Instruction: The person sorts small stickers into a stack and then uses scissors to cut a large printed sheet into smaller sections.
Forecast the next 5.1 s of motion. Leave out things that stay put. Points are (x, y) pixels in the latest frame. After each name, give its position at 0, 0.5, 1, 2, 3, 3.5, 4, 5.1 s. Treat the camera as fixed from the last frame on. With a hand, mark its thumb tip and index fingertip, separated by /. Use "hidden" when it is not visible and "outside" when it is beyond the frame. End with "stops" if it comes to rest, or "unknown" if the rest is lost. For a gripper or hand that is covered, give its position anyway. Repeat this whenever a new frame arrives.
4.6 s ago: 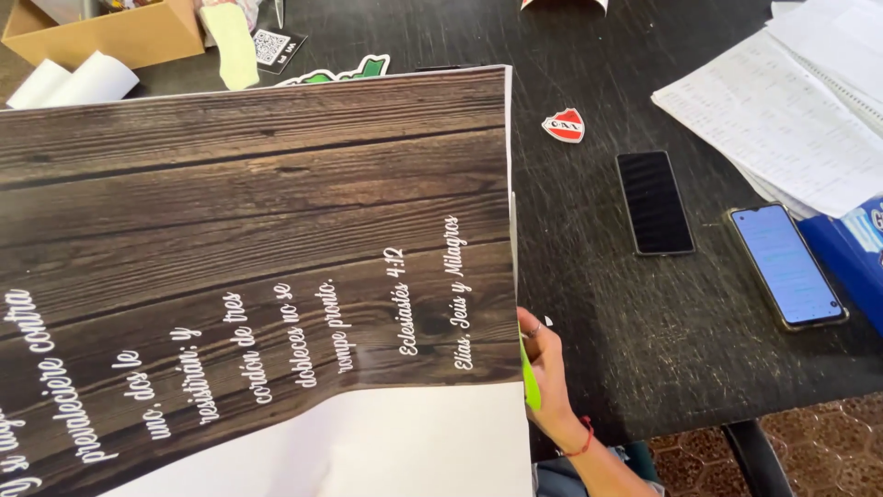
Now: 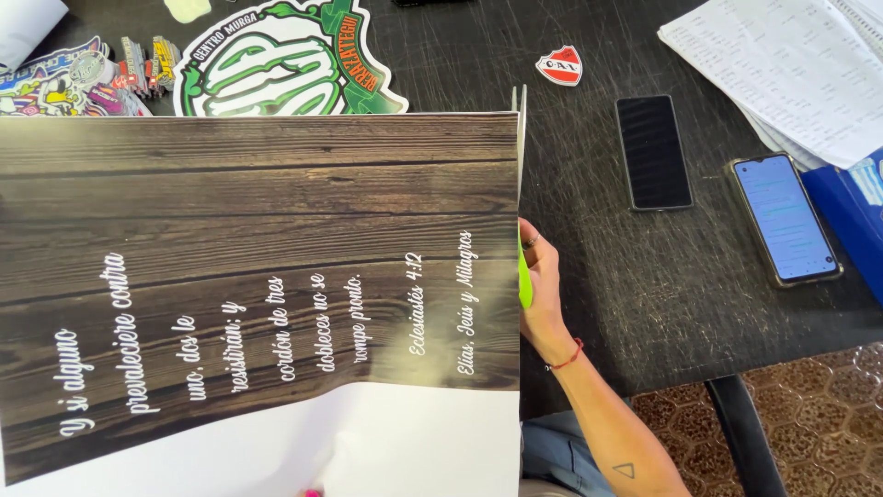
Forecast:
large wood-patterned printed sheet: hidden hidden hidden (227, 224) (230, 199) (240, 246) (236, 187) (316, 226)
green-handled scissors: (523, 228) (517, 256) (532, 164) (440, 105) (473, 93) (519, 60) (532, 84) (529, 108)
right hand: (497, 252)/(489, 227) (483, 255)/(482, 229) (504, 206)/(504, 184) (391, 121)/(419, 82) (450, 92)/(467, 60) (478, 80)/(484, 55) (477, 69)/(515, 35) (489, 124)/(506, 80)

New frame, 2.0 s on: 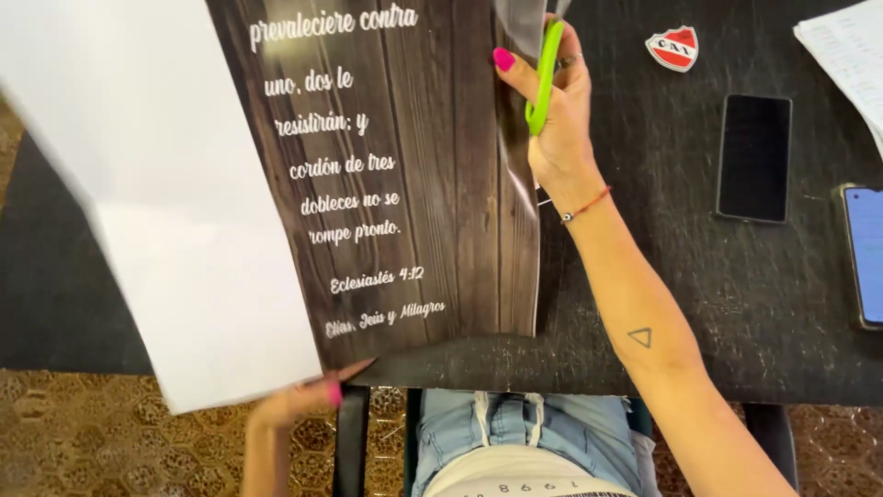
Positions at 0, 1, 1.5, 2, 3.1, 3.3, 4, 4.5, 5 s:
large wood-patterned printed sheet: (317, 138) (319, 119) (327, 160) (342, 98) (390, 162) (410, 171) (440, 141) (365, 78) (395, 81)
green-handled scissors: (549, 55) (581, 53) (641, 23) (653, 48) (640, 76) (641, 61) (759, 80) (609, 345) (584, 290)
left hand: (350, 374)/(374, 358) (359, 335)/(347, 311) (237, 341)/(237, 332) (197, 361)/(307, 295) (292, 261)/(292, 256) (303, 257)/(312, 245) (346, 245)/(344, 221) (316, 227)/(301, 195) (332, 226)/(313, 193)
right hand: (497, 63)/(534, 27) (557, 48)/(583, 16) (590, 39)/(605, 12) (599, 23)/outside (592, 86)/(623, 42) (585, 83)/(642, 36) (715, 51)/(776, 29) (608, 391)/(579, 378) (568, 329)/(562, 287)

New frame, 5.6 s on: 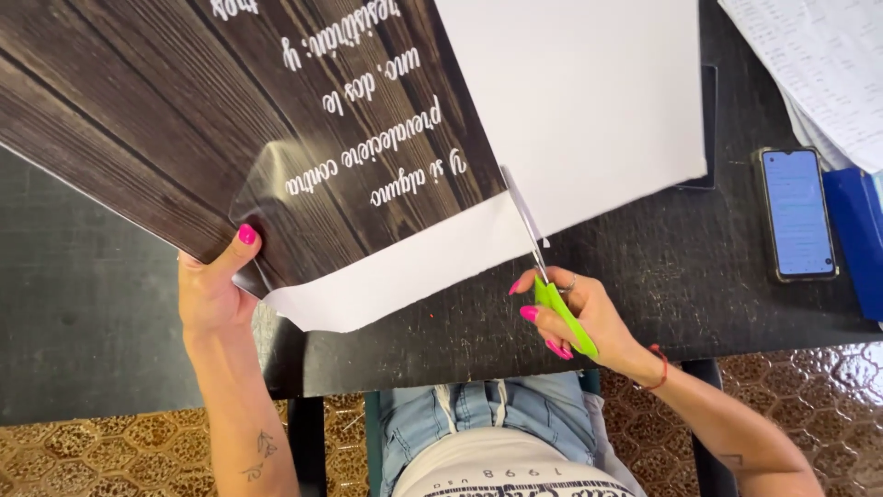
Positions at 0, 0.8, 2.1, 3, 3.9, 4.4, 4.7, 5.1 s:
large wood-patterned printed sheet: (317, 48) (354, 54) (355, 50) (359, 48) (366, 64) (392, 69) (391, 66) (388, 63)
green-handled scissors: (542, 272) (545, 263) (547, 258) (551, 259) (541, 230) (542, 211) stops
left hand: (257, 227)/(229, 192) (272, 237)/(250, 200) (268, 240)/(245, 203) (276, 255)/(263, 217) (289, 265)/(280, 232) (287, 277)/(282, 247) (287, 276)/(284, 250) (284, 280)/(281, 254)
right hand: (526, 311)/(517, 287) (523, 297)/(528, 290) (524, 298)/(522, 286) (524, 295)/(527, 289) (529, 282)/(511, 256) (517, 269)/(515, 239) (521, 267)/(521, 245) (530, 263)/(531, 250)

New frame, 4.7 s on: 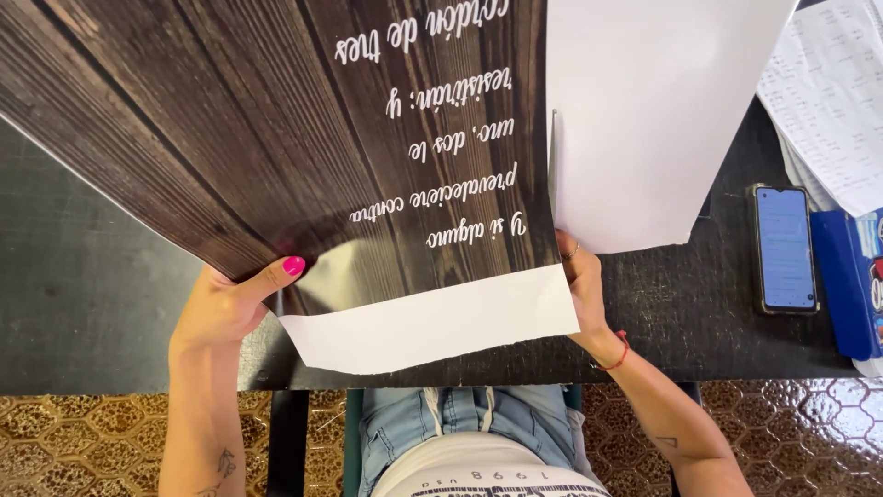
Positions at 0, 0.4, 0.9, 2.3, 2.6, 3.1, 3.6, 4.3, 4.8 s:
large wood-patterned printed sheet: (425, 66) (422, 63) (423, 62) (442, 90) (441, 91) (426, 145) (434, 172) (445, 175) (441, 178)
green-handled scissors: (555, 221) (555, 219) (558, 219) (562, 184) (559, 167) (550, 254) (536, 246) (542, 231) (547, 222)
left hand: (299, 262)/(300, 235) (295, 266)/(296, 240) (293, 265)/(296, 241) (293, 277)/(305, 258) (290, 282)/(300, 262) (216, 225)/(196, 207) (293, 209)/(288, 179) (274, 211)/(265, 179) (272, 216)/(263, 184)
right hand: (529, 274)/(530, 254) (536, 273)/(537, 259) (525, 271)/(530, 262) (521, 254)/(527, 234) (519, 257)/(524, 232) (511, 269)/(515, 238) (514, 276)/(511, 247) (514, 259)/(515, 227) (513, 260)/(520, 228)

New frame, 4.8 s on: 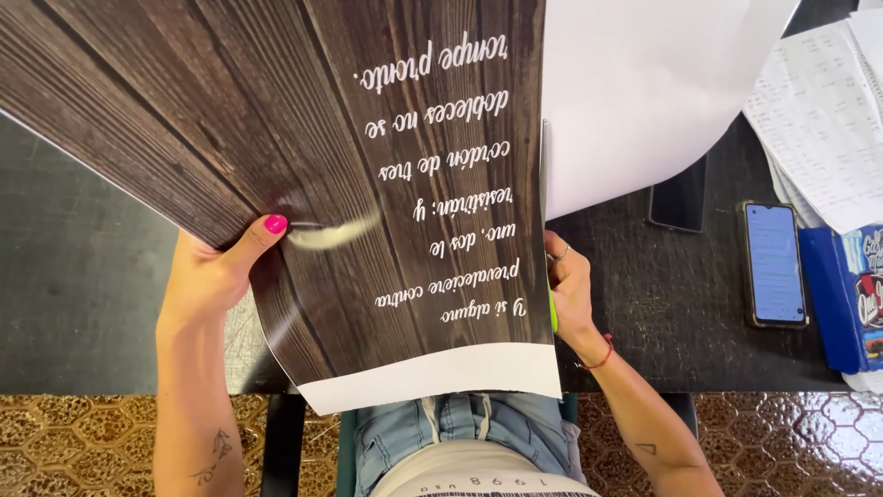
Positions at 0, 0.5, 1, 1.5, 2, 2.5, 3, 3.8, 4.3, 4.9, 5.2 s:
large wood-patterned printed sheet: (444, 186) (451, 181) (458, 206) (459, 201) (459, 200) (458, 210) (457, 215) (475, 212) (467, 220) (485, 201) (470, 207)
green-handled scissors: (545, 232) (549, 224) (558, 223) (561, 214) (561, 202) (565, 199) (564, 205) (558, 201) (570, 173) (599, 177) (591, 143)
left hand: (281, 220)/(273, 188) (275, 216)/(266, 179) (285, 230)/(280, 195) (282, 225)/(280, 196) (280, 225)/(278, 192) (284, 227)/(287, 196) (287, 229)/(288, 196) (287, 224)/(285, 193) (286, 224)/(295, 201) (305, 216)/(326, 197) (298, 222)/(301, 208)
right hand: (512, 268)/(519, 237) (512, 266)/(521, 245) (518, 255)/(522, 239) (520, 255)/(524, 229) (517, 249)/(521, 224) (514, 237)/(524, 224) (514, 235)/(523, 209) (522, 229)/(528, 190) (540, 209)/(530, 161) (579, 140)/(576, 104) (543, 178)/(548, 146)

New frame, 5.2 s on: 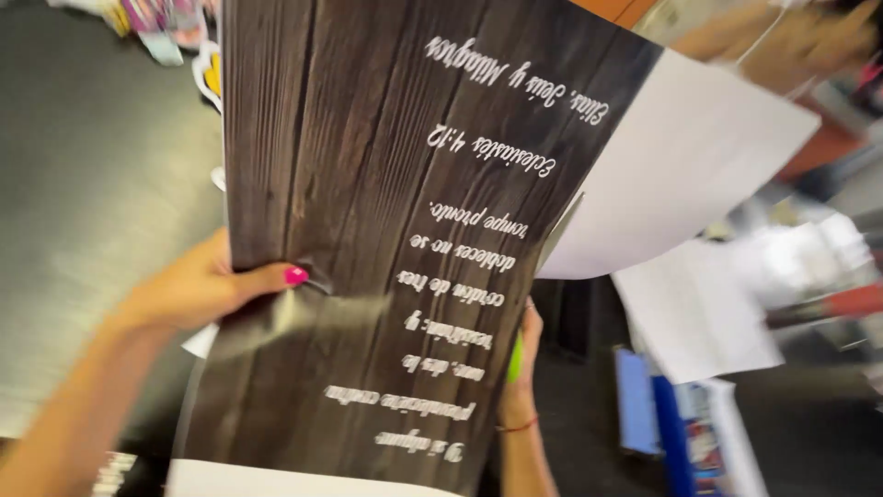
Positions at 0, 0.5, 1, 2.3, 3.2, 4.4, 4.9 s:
large wood-patterned printed sheet: (444, 306) (414, 319) (420, 311) (428, 320) stops
green-handled scissors: (534, 287) (502, 306) (507, 289) (539, 256) (541, 240) (553, 214) (574, 201)
left hand: (295, 275)/(300, 264) (278, 274)/(296, 241) (283, 271)/(303, 240) (282, 279)/(298, 253) stops
right hand: (496, 302)/(502, 280) (467, 323)/(478, 296) (469, 315)/(476, 297) (504, 282)/(495, 275) (489, 278)/(496, 282) (500, 253)/(507, 256) (537, 211)/(530, 208)

